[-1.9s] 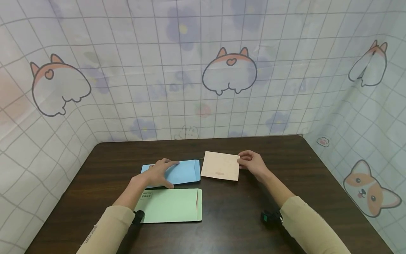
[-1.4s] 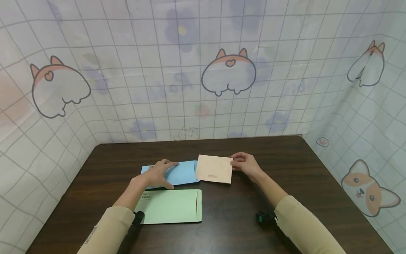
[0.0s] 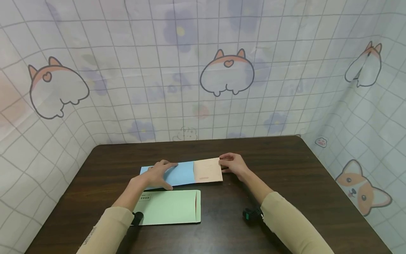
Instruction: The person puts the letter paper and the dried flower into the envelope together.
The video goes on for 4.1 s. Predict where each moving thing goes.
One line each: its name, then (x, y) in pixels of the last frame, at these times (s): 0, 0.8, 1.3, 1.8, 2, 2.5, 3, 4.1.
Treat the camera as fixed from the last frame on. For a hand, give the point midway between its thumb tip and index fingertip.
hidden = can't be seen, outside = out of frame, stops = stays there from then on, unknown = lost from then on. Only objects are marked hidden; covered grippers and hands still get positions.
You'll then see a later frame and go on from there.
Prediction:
peach letter paper: (207, 170) (204, 170) (202, 171) (200, 171) (200, 171) (199, 172) (197, 171) hidden
right hand: (218, 158) (212, 159) (209, 159) (207, 159) (206, 159) (204, 160) (201, 160) (197, 161)

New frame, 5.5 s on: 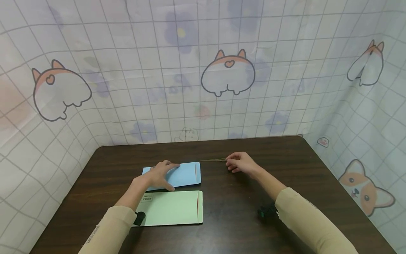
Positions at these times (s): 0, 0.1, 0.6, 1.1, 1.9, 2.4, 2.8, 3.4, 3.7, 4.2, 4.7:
dried flower sprig: (220, 160) (220, 160) (220, 160) (222, 156) (220, 160) (220, 161) (218, 160) (219, 162) (219, 165) (211, 169) (206, 170)
right hand: (226, 159) (227, 158) (236, 154) (233, 156) (233, 159) (234, 158) (236, 158) (237, 158) (234, 160) (229, 163) (223, 165)

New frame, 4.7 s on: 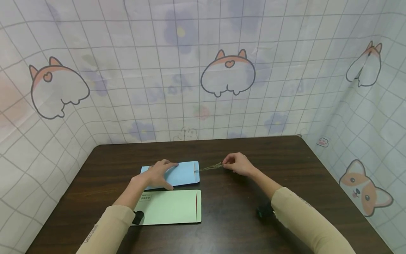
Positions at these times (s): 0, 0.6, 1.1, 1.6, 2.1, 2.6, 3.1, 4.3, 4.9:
dried flower sprig: (211, 167) (206, 167) (203, 168) (199, 170) (199, 170) (200, 172) (199, 173) (197, 174) hidden
right hand: (222, 164) (217, 165) (210, 166) (205, 168) (206, 166) (208, 166) (205, 166) (200, 165) (198, 166)

